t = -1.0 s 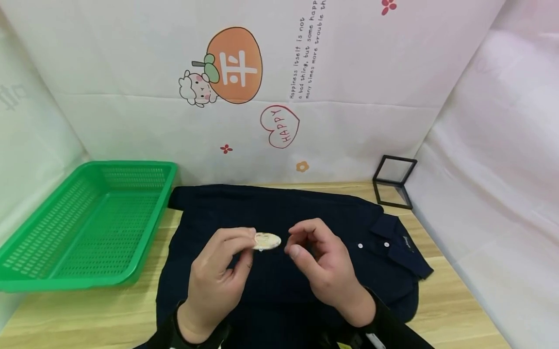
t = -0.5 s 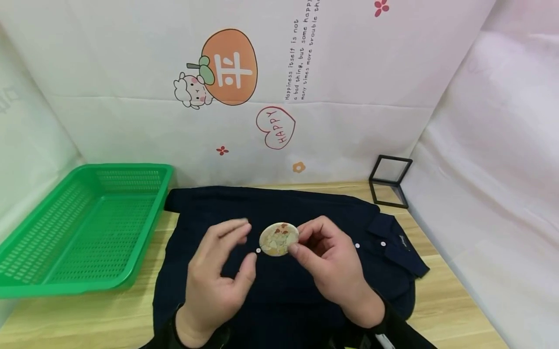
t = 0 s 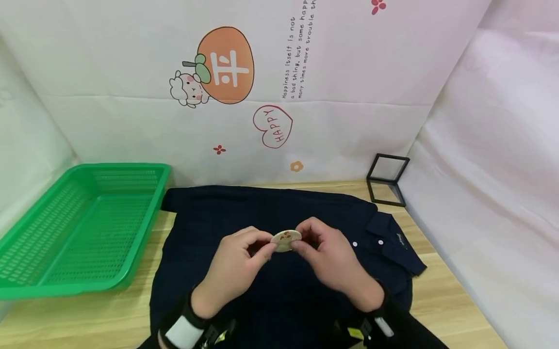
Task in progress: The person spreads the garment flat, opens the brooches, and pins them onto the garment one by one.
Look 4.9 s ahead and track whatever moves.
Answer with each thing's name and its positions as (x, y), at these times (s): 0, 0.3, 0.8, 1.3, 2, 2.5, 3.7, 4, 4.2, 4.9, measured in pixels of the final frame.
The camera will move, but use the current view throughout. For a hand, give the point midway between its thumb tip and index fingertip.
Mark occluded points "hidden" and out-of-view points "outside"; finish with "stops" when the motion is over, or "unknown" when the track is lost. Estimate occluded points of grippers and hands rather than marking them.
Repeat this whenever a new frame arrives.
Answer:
round cream brooch: (286, 239) (334, 206) (343, 204) (340, 206) (339, 204) (337, 205) (338, 207) stops
left hand: (281, 243) (294, 230) (332, 215) (335, 214) stops
right hand: (301, 237) (343, 207) (353, 206) (351, 207) (349, 204) (347, 206) stops

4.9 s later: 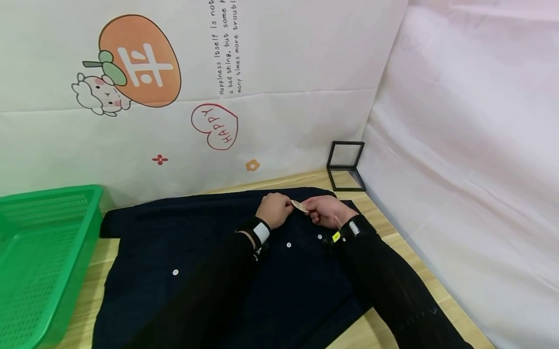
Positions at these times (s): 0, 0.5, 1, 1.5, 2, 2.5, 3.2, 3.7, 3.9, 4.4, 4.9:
round cream brooch: (300, 207) (298, 208) (301, 206) (299, 207) (299, 206) (297, 216) (293, 216) (290, 214) (289, 215) (293, 214) (295, 215)
left hand: (298, 210) (298, 208) (306, 210) (305, 214) (305, 213) (303, 214) (291, 227) stops
right hand: (307, 204) (305, 206) (309, 202) (308, 204) (307, 205) (307, 211) (299, 219) (300, 221) (298, 219) (301, 216) unknown

